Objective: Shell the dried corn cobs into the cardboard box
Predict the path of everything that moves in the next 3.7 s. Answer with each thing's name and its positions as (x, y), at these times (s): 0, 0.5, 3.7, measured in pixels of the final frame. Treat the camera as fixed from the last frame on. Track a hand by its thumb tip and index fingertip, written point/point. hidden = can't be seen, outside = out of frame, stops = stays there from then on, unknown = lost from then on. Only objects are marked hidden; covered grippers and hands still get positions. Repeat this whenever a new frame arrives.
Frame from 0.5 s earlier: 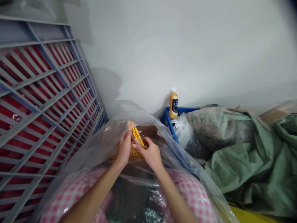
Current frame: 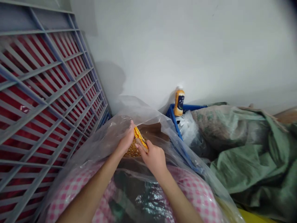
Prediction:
right hand: (138, 145)/(144, 150) (144, 139)/(146, 151) (142, 145)/(149, 153)

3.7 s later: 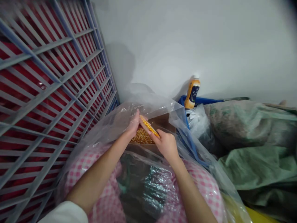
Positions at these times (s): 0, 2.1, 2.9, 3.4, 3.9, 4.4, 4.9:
partly shelled corn cob: (149, 127) (150, 131) (148, 132) (154, 128) (163, 132) (164, 140) (165, 140)
green-handled screwdriver: hidden (156, 158) (156, 156) (165, 141) (173, 127) (178, 131) (182, 131)
left hand: (138, 109)/(147, 116) (143, 111)/(149, 116) (142, 109)/(147, 120) (152, 119)/(157, 128) (162, 133)/(159, 139) (163, 132)/(161, 148) (164, 131)/(160, 141)
right hand: (149, 132)/(156, 140) (152, 128)/(150, 143) (151, 128)/(148, 144) (156, 125)/(150, 136) (164, 121)/(166, 128) (170, 126)/(172, 133) (172, 122)/(171, 128)

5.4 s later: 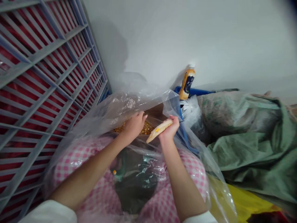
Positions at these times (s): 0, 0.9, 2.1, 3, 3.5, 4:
partly shelled corn cob: (159, 130) (156, 128) (162, 134) (185, 143) outside hidden
green-handled screwdriver: (179, 122) hidden hidden (174, 137) hidden hidden
clear plastic sheet: (134, 154) (134, 154) (134, 154) (135, 165) (132, 185) outside
left hand: (148, 116)/(147, 118) (162, 123)/(160, 125) unknown

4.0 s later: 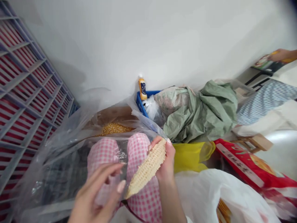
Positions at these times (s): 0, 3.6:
partly shelled corn cob: (148, 168) (282, 57)
right hand: (166, 139)/(153, 151) (274, 75)/(266, 74)

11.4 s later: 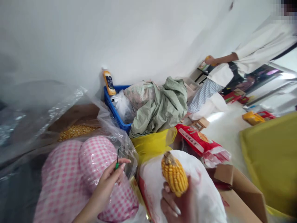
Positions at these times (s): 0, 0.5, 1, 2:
full yellow corn cob: (174, 175) (100, 155) (87, 163) (83, 166)
green-handled screwdriver: (117, 163) (68, 169) (56, 175) (58, 180)
left hand: (123, 163)/(127, 161) (75, 166)/(89, 164) (65, 172)/(73, 167) (63, 173)/(69, 171)
right hand: (188, 177)/(167, 181) (102, 171)/(107, 156) (85, 185)/(100, 154) (91, 186)/(96, 164)

